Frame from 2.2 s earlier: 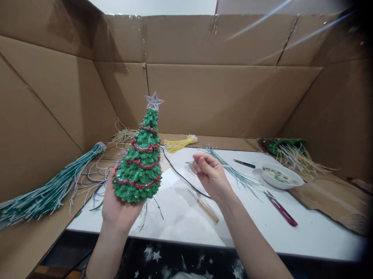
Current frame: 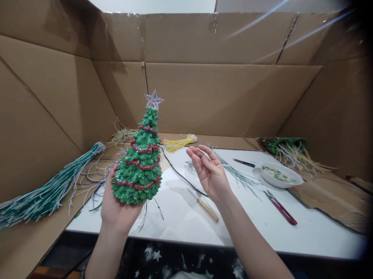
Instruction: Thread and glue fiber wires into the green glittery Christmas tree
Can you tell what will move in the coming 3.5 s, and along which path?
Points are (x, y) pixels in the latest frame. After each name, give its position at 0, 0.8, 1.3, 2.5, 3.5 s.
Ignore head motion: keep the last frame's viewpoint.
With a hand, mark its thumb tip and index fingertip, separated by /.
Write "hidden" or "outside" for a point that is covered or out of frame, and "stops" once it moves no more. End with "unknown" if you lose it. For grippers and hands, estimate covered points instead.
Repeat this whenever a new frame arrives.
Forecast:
right hand: (201, 155)/(201, 148) (200, 169)/(202, 145) (199, 168)/(202, 146) (195, 172)/(206, 157) (192, 166)/(199, 158)

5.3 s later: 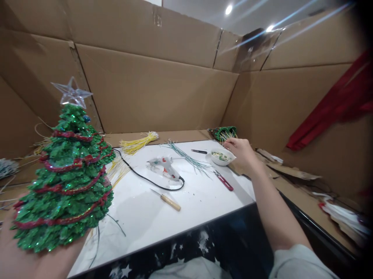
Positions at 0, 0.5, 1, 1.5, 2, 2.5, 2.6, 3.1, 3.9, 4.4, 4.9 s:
large green glittery Christmas tree with star: hidden hidden (90, 177) (116, 168) (114, 169) (110, 162) (110, 164) (104, 167) (116, 169) (125, 175) (128, 174)
wooden-handled awl: (168, 201) (168, 201) (168, 201) (157, 226) (141, 263) hidden hidden hidden (139, 252) (148, 233) (155, 201)
right hand: (227, 143)/(224, 147) (226, 144)/(224, 145) (225, 139)/(221, 139) (166, 208)/(162, 199) (169, 210)/(154, 215) outside outside outside outside/(113, 220) (124, 221)/(117, 217) (135, 185)/(126, 206)

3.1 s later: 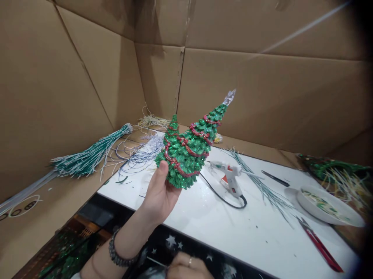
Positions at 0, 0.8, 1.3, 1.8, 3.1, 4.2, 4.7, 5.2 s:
large green glittery Christmas tree with star: (192, 150) (207, 157) (214, 166) (211, 166) (211, 168) (210, 169) (201, 163) (167, 138)
wooden-handled awl: hidden (263, 263) (277, 255) (271, 218) hidden hidden hidden (219, 221)
left hand: (161, 155)/(172, 143) (180, 168)/(186, 152) (190, 190)/(201, 184) (194, 187)/(198, 179) (190, 182)/(197, 169) (194, 186)/(198, 168) (170, 169)/(181, 156) (128, 144)/(145, 132)
right hand: outside outside/(220, 204) (240, 214)/(217, 202) (237, 183)/(219, 197) (315, 268)/(230, 216) (246, 256)/(207, 221) (263, 253)/(236, 232) (214, 208)/(203, 200)

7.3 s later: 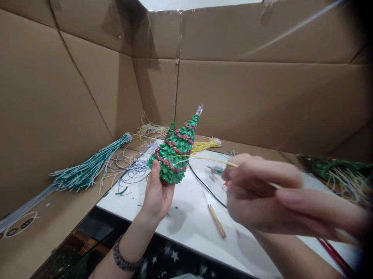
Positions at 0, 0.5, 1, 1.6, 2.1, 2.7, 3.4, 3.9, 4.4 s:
large green glittery Christmas tree with star: (178, 151) (182, 154) (180, 154) (182, 157) (185, 158) (183, 156) (187, 161) (187, 160) (187, 163)
yellow and white fiber wire: (242, 170) (222, 204) (211, 213) (210, 210) (220, 201) (215, 206) (207, 210) (200, 177) (191, 156)
left hand: (155, 156)/(163, 147) (159, 161)/(171, 153) (161, 163)/(172, 159) (168, 166)/(175, 160) (171, 167)/(178, 160) (166, 166)/(177, 161) (168, 171)/(177, 169) (161, 159)/(176, 156) (185, 173)/(179, 164)

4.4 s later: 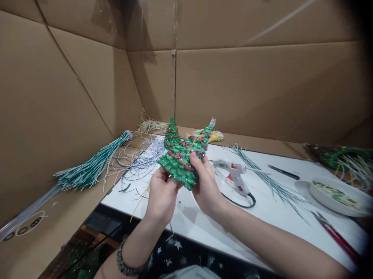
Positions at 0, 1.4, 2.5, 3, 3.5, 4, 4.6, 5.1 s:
large green glittery Christmas tree with star: (188, 158) (206, 139) (201, 142) (199, 145) (199, 144) (193, 151) (187, 159) (184, 157)
yellow and white fiber wire: (191, 150) (180, 175) (171, 182) hidden hidden hidden hidden hidden
left hand: (186, 168)/(179, 159) (155, 190)/(156, 177) (164, 178)/(175, 164) (156, 166)/(166, 152) (139, 180)/(157, 162) (152, 167)/(163, 151) (155, 167)/(165, 149) (169, 167)/(169, 150)
right hand: (192, 151)/(191, 148) (212, 139)/(213, 122) (201, 150)/(212, 125) (202, 149)/(212, 126) (202, 149)/(212, 125) (199, 154)/(201, 134) (191, 161)/(191, 141) (187, 168)/(183, 167)

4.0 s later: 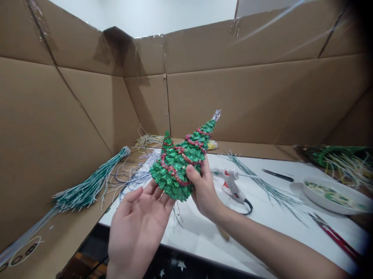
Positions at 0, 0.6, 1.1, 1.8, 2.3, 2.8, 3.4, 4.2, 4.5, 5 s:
large green glittery Christmas tree with star: (184, 163) (179, 170) (176, 169) (176, 169) (173, 168) (168, 166) (170, 166) (172, 168) (171, 168) (175, 168)
left hand: (147, 181)/(158, 165) (150, 180)/(159, 163) (163, 179)/(163, 163) (165, 181)/(163, 166) (168, 182)/(161, 167) (164, 182)/(157, 164) (161, 183)/(158, 166) (163, 184)/(161, 167) (163, 180)/(162, 167) (167, 181)/(169, 178)
right hand: (187, 165)/(190, 147) (181, 172)/(182, 154) (177, 178)/(173, 178) (184, 164)/(184, 170) (184, 164)/(190, 174) (179, 171)/(189, 183) (182, 174)/(183, 178) (184, 170)/(186, 183) (186, 170)/(184, 177) (185, 171)/(189, 181)

